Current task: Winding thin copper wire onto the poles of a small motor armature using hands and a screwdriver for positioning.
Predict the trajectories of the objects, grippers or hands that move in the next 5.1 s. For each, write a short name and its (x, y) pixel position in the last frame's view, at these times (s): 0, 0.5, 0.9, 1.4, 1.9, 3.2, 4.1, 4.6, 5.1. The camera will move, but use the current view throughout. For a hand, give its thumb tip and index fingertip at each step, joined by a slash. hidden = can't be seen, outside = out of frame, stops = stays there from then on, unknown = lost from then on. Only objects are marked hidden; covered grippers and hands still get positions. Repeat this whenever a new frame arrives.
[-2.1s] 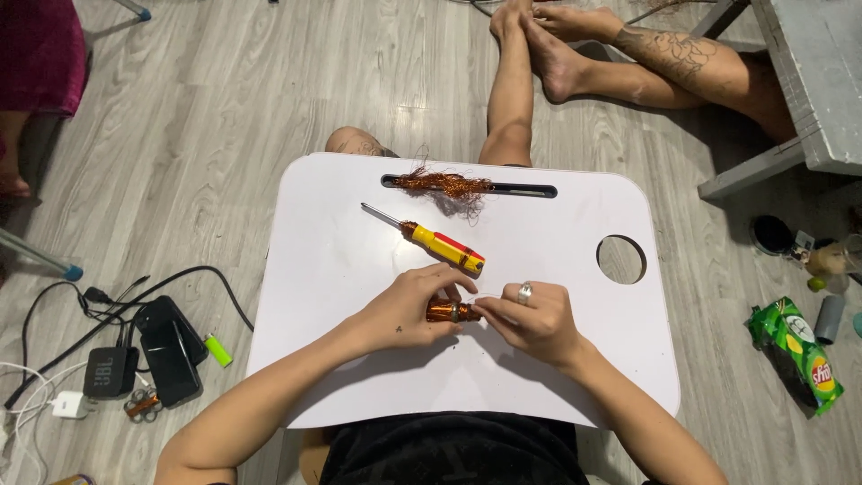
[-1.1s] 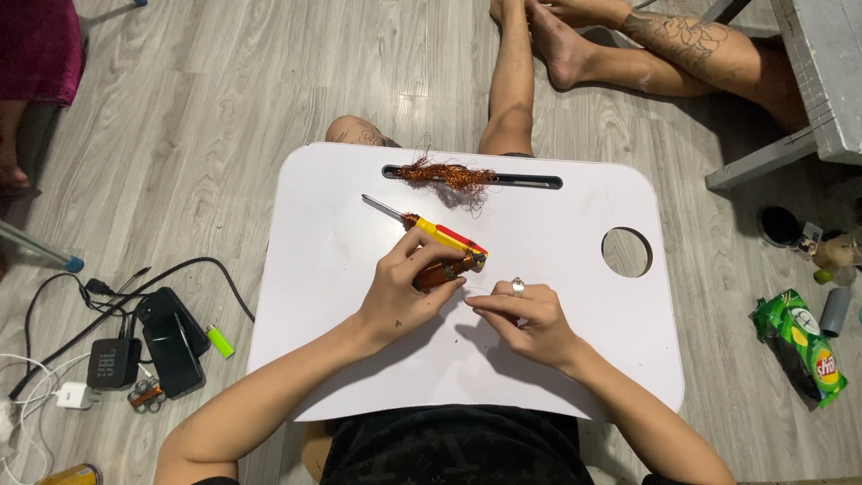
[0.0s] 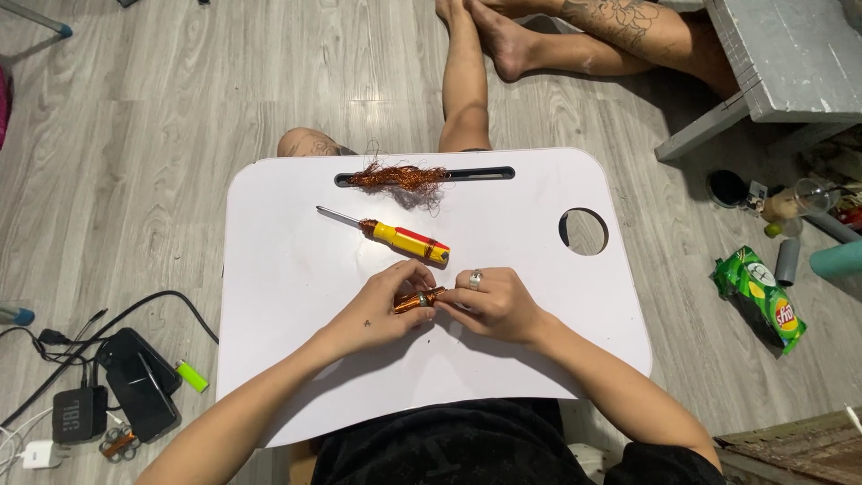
copper-wound motor armature: (418, 300) (418, 298) (417, 297) (416, 287) (416, 287) (416, 285) (427, 285) (425, 291) (426, 300)
left hand: (433, 316)/(431, 289) (432, 313)/(431, 288) (433, 311)/(432, 286) (432, 298)/(430, 273) (429, 296)/(427, 273) (430, 294)/(427, 269) (429, 284)/(437, 260) (426, 269)/(440, 257) (428, 276)/(443, 262)
right hand: (441, 299)/(443, 300) (442, 300)/(443, 300) (443, 301)/(443, 302) (445, 297)/(443, 298) (444, 298)/(441, 298) (444, 297)/(439, 296) (449, 283)/(450, 287) (448, 271)/(449, 273) (447, 271)/(448, 274)

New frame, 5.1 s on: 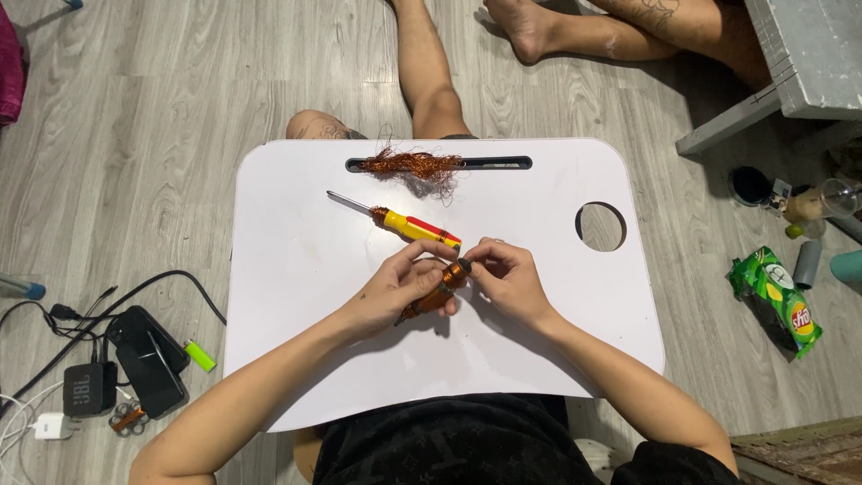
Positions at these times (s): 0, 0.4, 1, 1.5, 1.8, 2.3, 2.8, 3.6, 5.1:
copper-wound motor armature: (435, 291) (442, 308) (438, 317) (451, 306) (433, 289) (400, 262) (397, 257) (414, 266) (420, 319)
left hand: (438, 268)/(453, 253) (448, 296)/(450, 280) (452, 299)/(455, 294) (456, 298)/(477, 291) (433, 268)/(458, 250) (377, 230)/(410, 223) (378, 234)/(401, 215) (412, 269)/(403, 238) (444, 333)/(412, 309)
right hand: (457, 263)/(458, 266) (455, 278)/(459, 280) (454, 283)/(459, 283) (461, 274)/(470, 277) (465, 280)/(468, 295) (441, 326)/(418, 292) (446, 306)/(432, 295) (454, 300)/(460, 280) (455, 284)/(449, 298)

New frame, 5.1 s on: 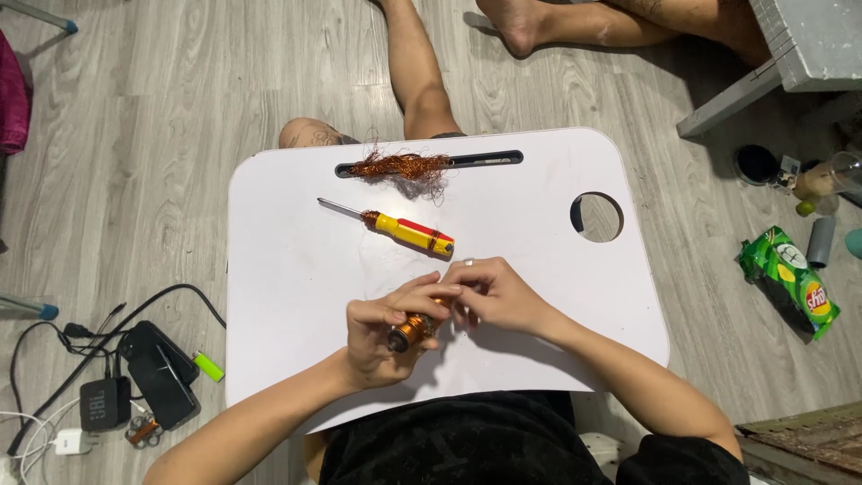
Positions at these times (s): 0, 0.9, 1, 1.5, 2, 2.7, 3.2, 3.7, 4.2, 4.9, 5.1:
copper-wound motor armature: (415, 326) (412, 281) (406, 273) (388, 247) (398, 259) (382, 240) (382, 240) (384, 246) (374, 245) (345, 222) (359, 232)
thin copper wire strand: hidden (471, 248) hidden hidden hidden (433, 286) (446, 267) (459, 247) (472, 256) (447, 286) (459, 285)
left hand: (440, 339)/(406, 317) (404, 279)/(385, 256) (395, 267)/(382, 246) (376, 238)/(356, 235) (404, 256)/(378, 241) (364, 233)/(361, 218) (366, 228)/(356, 219) (357, 228)/(370, 218) (368, 227)/(352, 225) (327, 214)/(325, 206) (341, 214)/(337, 209)
right hand: (451, 287)/(447, 302) (487, 259)/(495, 268) (477, 269)/(484, 280) (454, 276)/(440, 275) (520, 243)/(505, 224) (458, 283)/(438, 293) (505, 295)/(500, 306) (465, 268)/(452, 270) (473, 289)/(471, 291) (472, 307)/(487, 311) (486, 290)/(508, 297)

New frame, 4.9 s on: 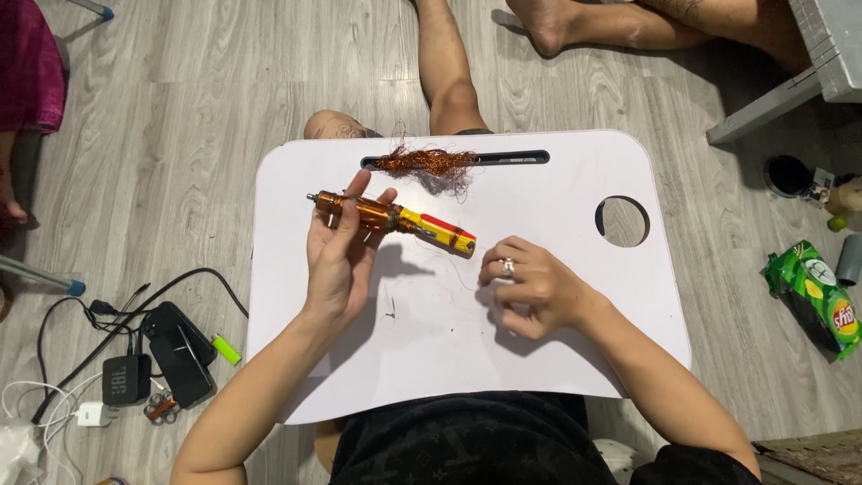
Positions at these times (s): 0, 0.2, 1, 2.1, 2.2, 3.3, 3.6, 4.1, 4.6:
copper-wound motor armature: (366, 213) (380, 223) (387, 238) (433, 287) (428, 276) (439, 300) (431, 273) (441, 291) (443, 301)
thin copper wire strand: (465, 280) (478, 280) (491, 215) (472, 313) (476, 324) (477, 331) (470, 322) (475, 330) (475, 327)
left hand: (349, 204)/(347, 196) (362, 205)/(359, 200) (368, 214)/(375, 201) (439, 264)/(451, 252) (426, 249)/(442, 242) (455, 303)/(465, 289) (433, 262)/(443, 243) (450, 288)/(455, 273) (458, 311)/(460, 286)
right hand: (490, 302)/(504, 307) (504, 286)/(527, 294) (537, 258)/(508, 263) (492, 267)/(479, 267) (500, 263)/(486, 266) (477, 274)/(474, 269) (467, 287)/(462, 292) (470, 289)/(463, 292) (474, 282)/(469, 280)

